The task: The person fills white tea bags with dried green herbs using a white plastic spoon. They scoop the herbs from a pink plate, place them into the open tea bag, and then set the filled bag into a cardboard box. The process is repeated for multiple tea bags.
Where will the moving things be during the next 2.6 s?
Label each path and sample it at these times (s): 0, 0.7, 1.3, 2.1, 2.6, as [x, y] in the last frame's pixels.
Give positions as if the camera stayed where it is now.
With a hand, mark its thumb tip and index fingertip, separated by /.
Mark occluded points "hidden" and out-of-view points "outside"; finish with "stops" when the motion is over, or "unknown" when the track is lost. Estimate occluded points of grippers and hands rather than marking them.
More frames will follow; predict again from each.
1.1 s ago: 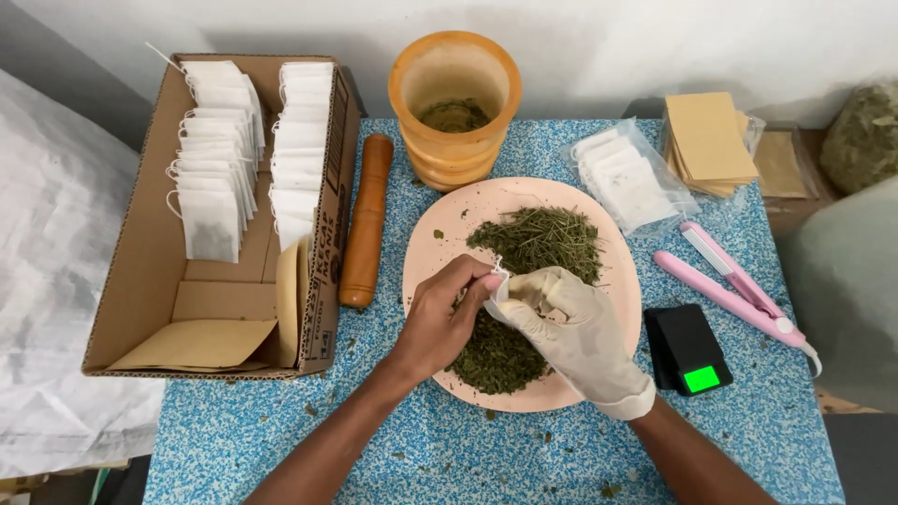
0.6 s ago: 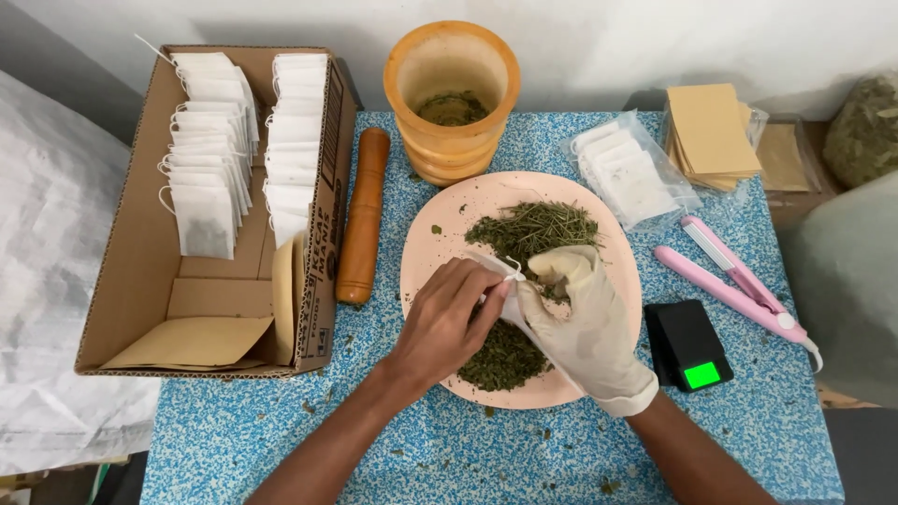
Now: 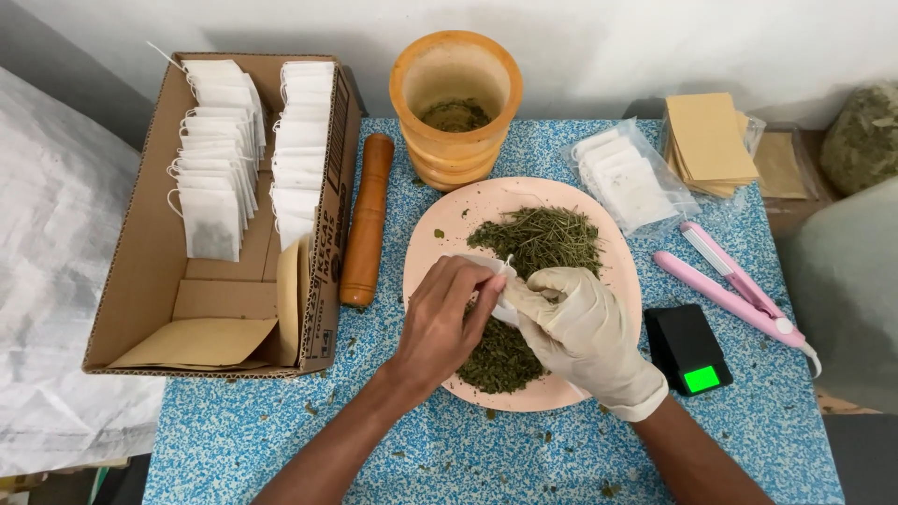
left hand: [502, 281]/[497, 288] [510, 289]/[507, 296] [496, 279]/[496, 280] [499, 282]/[499, 281] [522, 305]/[527, 281]
right hand: [516, 300]/[516, 290] [495, 318]/[502, 293] [521, 287]/[519, 275] [519, 294]/[516, 286] [531, 297]/[517, 280]

